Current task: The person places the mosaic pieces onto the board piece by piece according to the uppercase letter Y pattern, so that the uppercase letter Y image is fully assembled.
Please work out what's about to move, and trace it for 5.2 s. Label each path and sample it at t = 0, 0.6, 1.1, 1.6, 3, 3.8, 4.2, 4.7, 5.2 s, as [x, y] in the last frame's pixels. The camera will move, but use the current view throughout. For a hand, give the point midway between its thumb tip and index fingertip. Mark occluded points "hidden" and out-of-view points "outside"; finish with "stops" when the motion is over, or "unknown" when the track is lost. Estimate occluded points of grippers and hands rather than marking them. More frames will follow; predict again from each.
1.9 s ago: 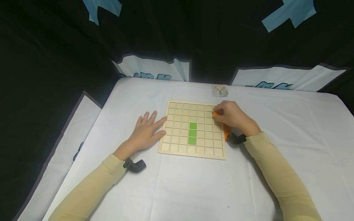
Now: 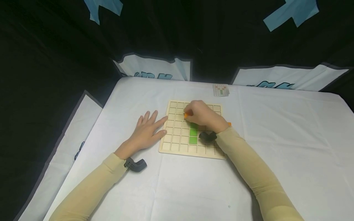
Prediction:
right hand: [186, 117] [184, 119] [184, 119] [184, 118] [210, 115] [221, 121] [222, 123] stops

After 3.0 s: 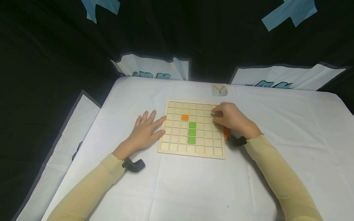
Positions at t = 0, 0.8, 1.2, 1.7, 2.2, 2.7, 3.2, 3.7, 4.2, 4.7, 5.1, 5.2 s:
orange square mosaic tile: [227, 124] [227, 124] [225, 124] [225, 125] [225, 125] [225, 125] [224, 121] [212, 115] [197, 111] [182, 109] [177, 110] [177, 110]
right hand: [208, 115] [220, 121] [220, 122] [220, 123] [220, 125] [221, 125] [219, 121] [207, 116] [193, 113] [179, 112] [174, 112] [174, 112]

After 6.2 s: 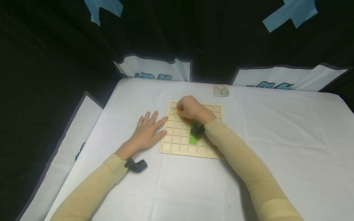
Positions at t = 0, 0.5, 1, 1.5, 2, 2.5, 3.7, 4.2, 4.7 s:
right hand: [176, 113] [177, 114] [176, 114] [190, 111] [213, 114] [224, 118] [227, 126] [223, 130] [223, 131]

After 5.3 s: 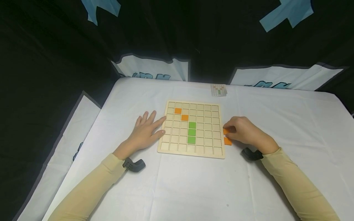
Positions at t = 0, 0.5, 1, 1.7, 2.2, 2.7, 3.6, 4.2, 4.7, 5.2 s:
orange square mosaic tile: [226, 131] [227, 129] [220, 121] [207, 116] [200, 117] stops
right hand: [221, 132] [222, 129] [216, 121] [202, 118] [195, 117] [194, 118] [194, 119] [195, 119] [198, 119] [210, 121]

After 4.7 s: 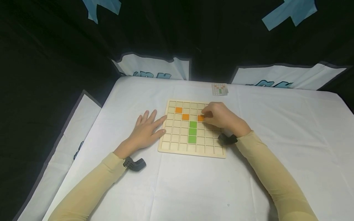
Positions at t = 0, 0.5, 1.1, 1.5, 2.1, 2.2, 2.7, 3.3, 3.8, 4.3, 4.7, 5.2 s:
orange square mosaic tile: [229, 142] [229, 142] [229, 142] [229, 142] [228, 141] [228, 140] [228, 140] [228, 140] [229, 133] [218, 121] [213, 114] [208, 111]
right hand: [199, 118] [211, 120] [222, 128] [224, 133] [222, 140] [222, 141] [222, 140] [222, 140] [224, 134] [214, 122] [208, 116] [204, 113]

